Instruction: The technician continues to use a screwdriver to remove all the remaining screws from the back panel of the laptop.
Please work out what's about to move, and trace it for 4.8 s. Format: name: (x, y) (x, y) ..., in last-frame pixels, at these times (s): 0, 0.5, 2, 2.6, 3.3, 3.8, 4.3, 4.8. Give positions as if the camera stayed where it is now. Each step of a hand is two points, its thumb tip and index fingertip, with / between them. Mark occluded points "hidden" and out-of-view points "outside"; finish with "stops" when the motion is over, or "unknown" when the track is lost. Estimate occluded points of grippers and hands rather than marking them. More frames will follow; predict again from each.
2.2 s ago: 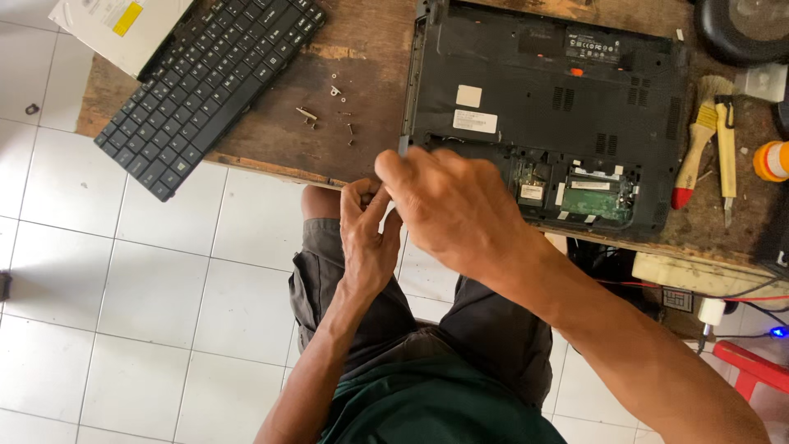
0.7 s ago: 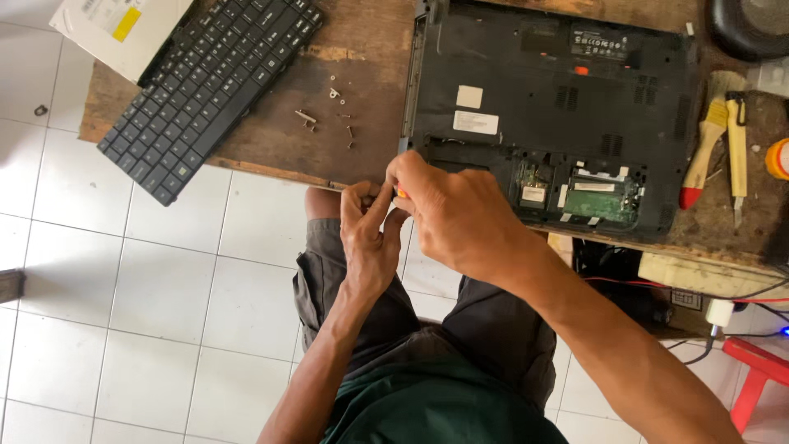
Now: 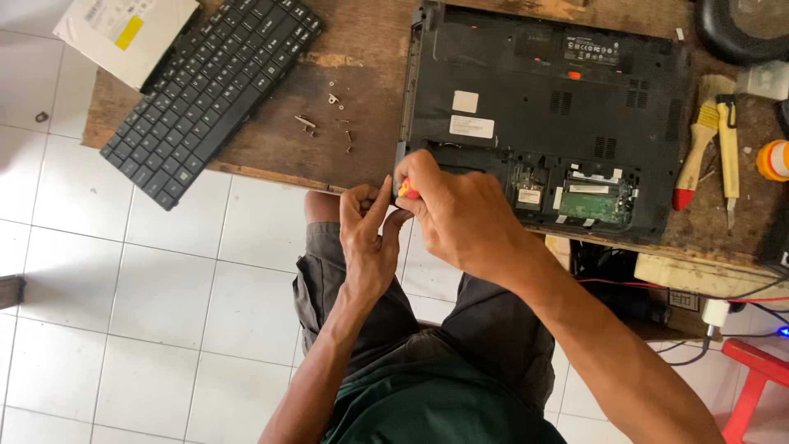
red and yellow screwdriver: (407, 190) (409, 191) (462, 209) (486, 174) (469, 195) (460, 184) (429, 180) (410, 182)
black laptop: (542, 121) (542, 121) (548, 121) (559, 112) (540, 120) (539, 121) stops
left hand: (404, 209)/(387, 179) (402, 209)/(388, 180) (409, 202)/(385, 166) (404, 177)/(390, 139) (399, 206)/(397, 163) (412, 196)/(415, 186) stops
right hand: (398, 199)/(407, 180) (396, 202)/(411, 186) (459, 202)/(462, 192) (459, 185)/(483, 171) (446, 208)/(465, 196) (432, 208)/(429, 167) (416, 190)/(417, 171) (405, 189)/(424, 179)

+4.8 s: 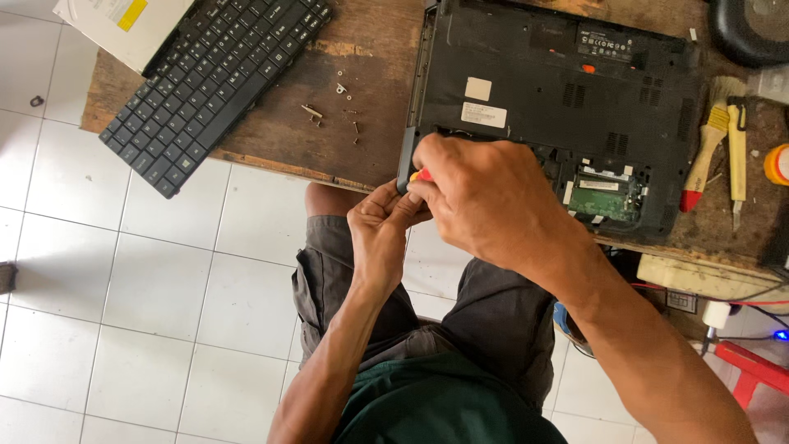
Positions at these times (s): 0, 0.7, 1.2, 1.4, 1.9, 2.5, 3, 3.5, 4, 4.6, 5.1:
red and yellow screwdriver: (422, 176) (411, 179) (420, 174) (415, 172) (417, 176) (416, 178) (420, 176) (430, 178) (430, 179) (440, 177) (428, 178)
left hand: (420, 191)/(423, 176) (419, 191)/(425, 182) (408, 199)/(412, 215) (413, 194)/(411, 181) (401, 204)/(401, 181) (410, 196)/(402, 184) (403, 201)/(399, 177) (408, 198)/(396, 180) (410, 212)/(403, 190) (402, 210)/(403, 188) (401, 211)/(403, 188)
right hand: (415, 183)/(437, 173) (424, 183)/(400, 173) (379, 194)/(410, 152) (413, 178)/(401, 162) (401, 199)/(405, 158) (418, 180)/(405, 168) (397, 203)/(408, 151) (435, 180)/(421, 171) (428, 182)/(425, 175) (410, 174)/(422, 176) (422, 187)/(415, 164)

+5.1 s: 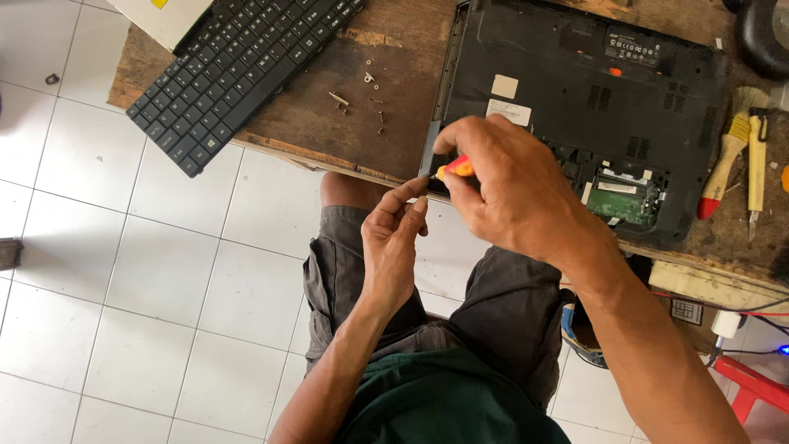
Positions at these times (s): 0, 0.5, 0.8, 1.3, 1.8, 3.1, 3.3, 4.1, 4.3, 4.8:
red and yellow screwdriver: (456, 168) (451, 166) (450, 168) (467, 160) (506, 152) (517, 172) (516, 171) (514, 166) (507, 176) (479, 187)
left hand: (423, 201)/(425, 180) (428, 200)/(425, 179) (434, 191)/(427, 180) (431, 184)/(428, 181) (431, 178)/(423, 181) (428, 183)/(439, 170) (432, 180)/(437, 167) (427, 189)/(414, 174) (431, 190)/(428, 184) (428, 190)/(425, 184)
right hand: (449, 177)/(445, 153) (452, 179)/(446, 153) (461, 176)/(443, 161) (431, 153)/(462, 154) (496, 157)/(500, 126) (511, 177)/(518, 155) (512, 175)/(520, 154) (512, 164)/(515, 156) (498, 173)/(502, 167) (467, 181)/(470, 180)

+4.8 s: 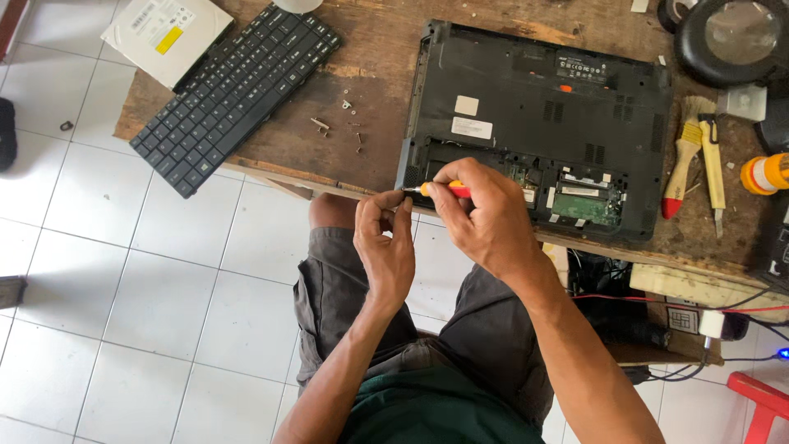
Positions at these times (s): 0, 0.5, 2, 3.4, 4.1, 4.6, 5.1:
red and yellow screwdriver: (444, 189) (417, 179) (488, 169) (465, 172) (440, 195) (432, 198) (441, 185)
left hand: (404, 199)/(401, 194) (404, 196)/(399, 192) (322, 141)/(315, 136) (385, 176)/(385, 169) (385, 181)/(384, 154) (386, 184)/(382, 159) (374, 190)/(372, 174)
right hand: (432, 184)/(435, 183) (406, 189)/(404, 160) (488, 163)/(494, 153) (459, 176)/(467, 169) (438, 197)/(436, 191) (432, 202)/(421, 197) (442, 187)/(435, 184)

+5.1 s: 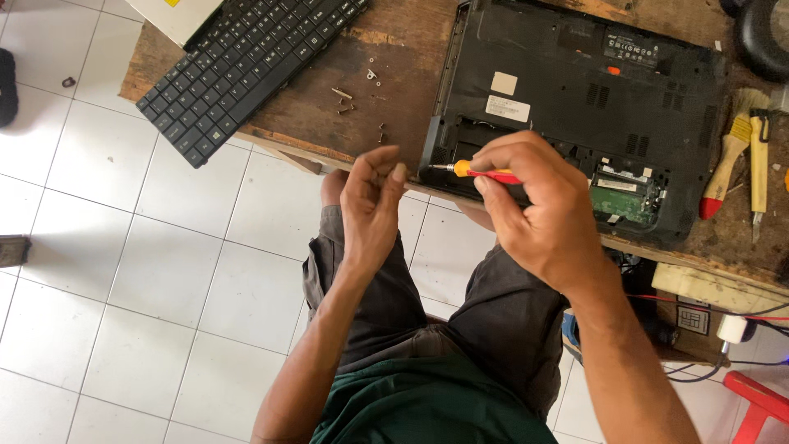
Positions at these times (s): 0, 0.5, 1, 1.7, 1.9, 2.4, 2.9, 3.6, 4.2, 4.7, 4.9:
red and yellow screwdriver: (481, 171) (448, 170) (432, 165) (434, 162) (434, 163) (432, 164) hidden hidden (428, 168) (432, 165) (432, 164)
left hand: (400, 170)/(397, 153) (417, 187)/(418, 168) (420, 188)/(419, 169) (432, 190)/(419, 164) (428, 191)/(423, 185) (422, 186)/(420, 164) (432, 183)/(421, 163) (424, 187)/(422, 162) (416, 198)/(420, 164) (432, 182)/(419, 163) (423, 187)/(421, 167)
right hand: (481, 174)/(474, 170) (451, 172)/(442, 170) (438, 164)/(435, 161) (432, 167)/(430, 148) (403, 168)/(442, 154) (410, 175)/(430, 153) (447, 176)/(431, 162) (442, 167)/(418, 154) (408, 187)/(422, 158) (441, 173)/(431, 152) (409, 174)/(450, 156)

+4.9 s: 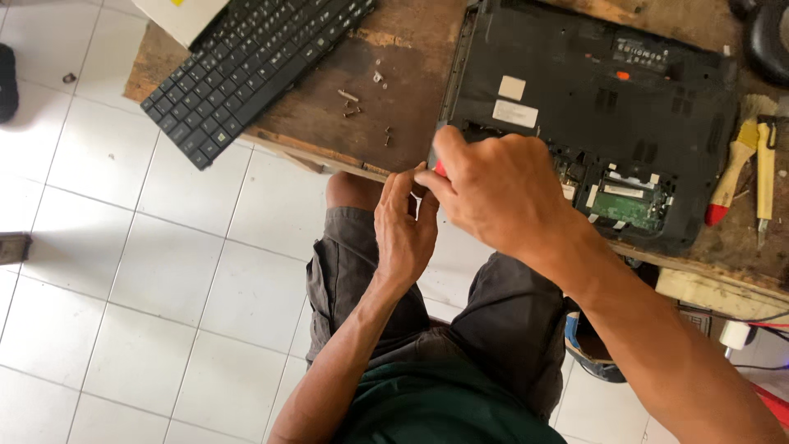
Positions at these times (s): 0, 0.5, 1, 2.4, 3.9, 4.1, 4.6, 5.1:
red and yellow screwdriver: (440, 169) hidden hidden (446, 163) (502, 194) (531, 184) (472, 205) (482, 201)
left hand: (430, 191)/(428, 171) (431, 191)/(428, 192) (433, 189)/(431, 178) (435, 187)/(426, 165) (452, 195)/(443, 173) (437, 188)/(424, 172) (435, 192)/(420, 166) (436, 183)/(430, 162)
right hand: (416, 179)/(458, 161) (420, 165)/(446, 161) (418, 177)/(465, 165) (430, 172)/(448, 154) (458, 198)/(462, 192) (488, 186)/(490, 184) (487, 201)/(489, 205) (480, 199)/(495, 190)

